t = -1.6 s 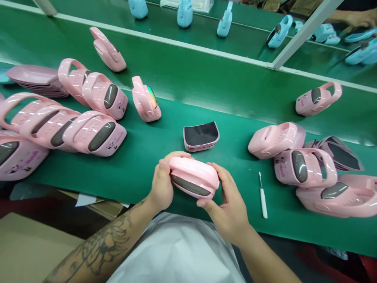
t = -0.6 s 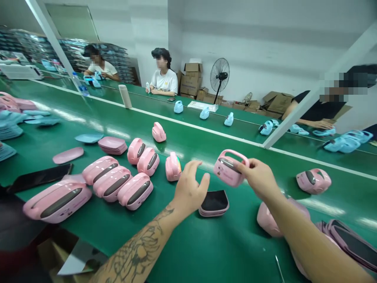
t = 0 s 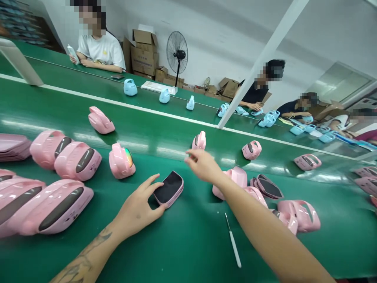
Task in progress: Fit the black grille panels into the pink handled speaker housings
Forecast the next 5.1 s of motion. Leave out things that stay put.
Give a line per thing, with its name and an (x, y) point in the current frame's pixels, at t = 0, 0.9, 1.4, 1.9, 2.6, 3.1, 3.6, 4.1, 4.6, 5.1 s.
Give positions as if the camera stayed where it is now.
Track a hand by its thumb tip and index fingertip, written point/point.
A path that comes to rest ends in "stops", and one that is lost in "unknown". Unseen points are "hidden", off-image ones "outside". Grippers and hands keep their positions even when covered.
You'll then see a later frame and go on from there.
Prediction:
pink handled speaker housing: (101, 121) (101, 121) (109, 124) (144, 123) (172, 206) (167, 224) (170, 254) (171, 258) (174, 265) (174, 258)
black grille panel with pink face: (168, 189) (179, 184) (202, 165) (202, 177) (190, 211) (184, 226) (176, 256) (175, 260) (177, 266) (178, 261)
left hand: (163, 201)/(164, 185) (168, 202)/(176, 169) (116, 110)/(113, 106) (148, 127)/(148, 111) (177, 230)/(167, 185) (182, 254)/(164, 195) (177, 254)/(180, 223) (175, 261)/(172, 221) (178, 264)/(176, 227) (182, 250)/(185, 233)
right hand: (185, 158)/(187, 152) (199, 166)/(168, 174) (219, 159)/(194, 155) (217, 172)/(198, 166) (190, 205)/(179, 191) (203, 230)/(179, 216) outside/(177, 224) outside/(176, 231) outside/(175, 236) outside/(178, 225)

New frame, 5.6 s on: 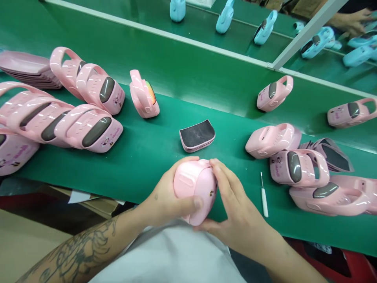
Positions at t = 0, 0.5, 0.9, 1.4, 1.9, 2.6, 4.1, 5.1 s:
pink handled speaker housing: (194, 189) (191, 189) (189, 192) (182, 177) (195, 178) (195, 179) (201, 179) (195, 177)
black grille panel with pink face: (205, 196) (200, 201) (198, 204) (187, 187) (195, 197) (195, 196) (198, 199) (193, 195)
left hand: (206, 200)/(199, 160) (208, 203)/(197, 161) (206, 205)/(197, 165) (163, 188)/(179, 144) (189, 191)/(186, 152) (196, 200)/(191, 159) (167, 141)/(191, 158) (173, 152)/(177, 165)
right hand: (195, 214)/(213, 165) (195, 209)/(202, 182) (194, 217)/(196, 191) (222, 197)/(197, 170) (206, 204)/(211, 161) (211, 204)/(212, 164) (266, 180)/(216, 165) (266, 179)/(214, 160)

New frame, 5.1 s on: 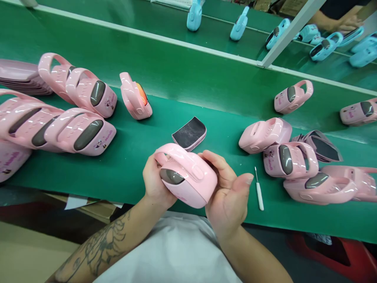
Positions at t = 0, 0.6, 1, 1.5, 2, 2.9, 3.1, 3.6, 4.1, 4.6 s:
pink handled speaker housing: (186, 175) (214, 174) (211, 174) (148, 191) (156, 185) (180, 177) (167, 176) (183, 194) (175, 203) (172, 188)
black grille panel with pink face: (184, 193) (221, 190) (210, 192) (166, 202) (174, 196) (182, 193) (176, 191) hidden hidden hidden
left hand: (165, 152)/(168, 164) (228, 214)/(214, 153) (199, 180)/(199, 150) (131, 145)/(174, 158) (132, 141)/(182, 154) (179, 191)/(194, 147) (174, 188)/(192, 143) (190, 207)/(192, 172) (197, 204)/(191, 186) (189, 204)/(189, 173)
right hand: (252, 172)/(203, 156) (232, 155)/(216, 159) (254, 177)/(221, 158) (170, 213)/(192, 164) (176, 203)/(200, 164) (194, 212)/(209, 167) (188, 207)/(211, 161) (204, 193)/(194, 171) (203, 196)/(181, 183) (183, 207)/(181, 169)

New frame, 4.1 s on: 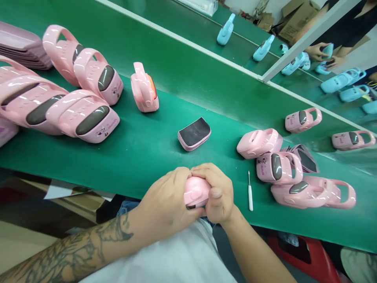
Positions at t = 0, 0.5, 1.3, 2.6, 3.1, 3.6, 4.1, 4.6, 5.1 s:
pink handled speaker housing: (196, 192) (193, 179) (231, 83) (256, 94) stops
pink speaker housing with rainbow light: (144, 89) (144, 89) (140, 88) (161, 101) (166, 82) (171, 84) (157, 63) (170, 87) (191, 130)
black grille panel with pink face: (194, 132) (194, 132) (194, 132) (190, 130) (195, 125) (191, 127) (190, 122) (227, 128) (208, 141)
left hand: (200, 199)/(197, 181) (195, 198)/(196, 169) (159, 103)/(127, 77) (168, 111)/(163, 95) (181, 87)/(170, 77) (186, 89)/(170, 80) (176, 72)/(159, 63) (188, 104)/(171, 87) (191, 137)/(186, 117)
right hand: (215, 189)/(189, 177) (192, 199)/(191, 163) (225, 80)/(233, 79) (203, 118)/(200, 121) (212, 117)/(210, 121) (207, 118)/(205, 122) (205, 118)/(202, 121) (255, 124)/(214, 110) (194, 168)/(211, 115)

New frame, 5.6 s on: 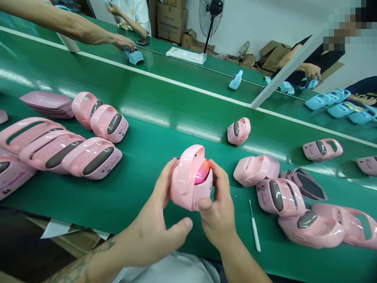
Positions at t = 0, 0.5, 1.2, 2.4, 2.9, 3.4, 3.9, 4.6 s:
pink speaker housing with rainbow light: (191, 179) (185, 204) (182, 221) (183, 222) (181, 223) (180, 224) (180, 226) (183, 221)
black grille panel with pink face: (204, 190) (204, 208) (191, 225) (192, 228) (190, 230) (189, 232) (189, 232) (192, 228)
left hand: (193, 214)/(178, 160) (196, 229)/(185, 176) (190, 219)/(192, 198) (194, 225)/(188, 193) (193, 226)/(187, 194) (194, 228)/(187, 194) (195, 228)/(187, 196) (197, 215)/(189, 195)
right hand: (204, 203)/(208, 162) (218, 228)/(193, 182) (184, 256)/(195, 194) (188, 246)/(194, 201) (188, 245)/(192, 204) (189, 245)/(193, 206) (190, 247)/(192, 207) (189, 247)/(194, 196)

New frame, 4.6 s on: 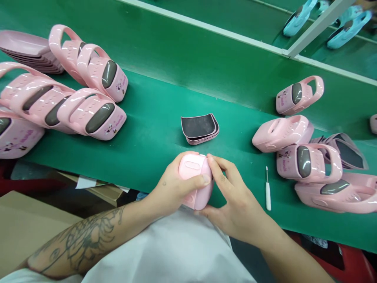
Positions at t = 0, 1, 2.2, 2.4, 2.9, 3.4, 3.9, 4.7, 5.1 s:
pink speaker housing with rainbow light: (195, 180) (186, 173) (203, 172) (199, 170) (200, 167) (197, 174) (196, 175) (212, 168) (214, 165)
black grille panel with pink face: (204, 187) (196, 182) (197, 188) (196, 189) (198, 187) (198, 192) (198, 192) (209, 184) (211, 180)
left hand: (211, 175)/(200, 157) (199, 198)/(189, 151) (202, 184)/(194, 147) (195, 183)/(195, 147) (189, 171)/(196, 147) (204, 195)/(196, 157) (199, 194)/(189, 157) (225, 190)/(210, 152) (223, 183)/(208, 145)
right hand: (201, 203)/(208, 156) (212, 199)/(228, 159) (222, 182)/(209, 162) (222, 189)/(211, 161) (218, 181)/(211, 152) (216, 189)/(214, 158) (220, 187)/(215, 158) (245, 162)/(218, 157) (246, 157)/(220, 159)

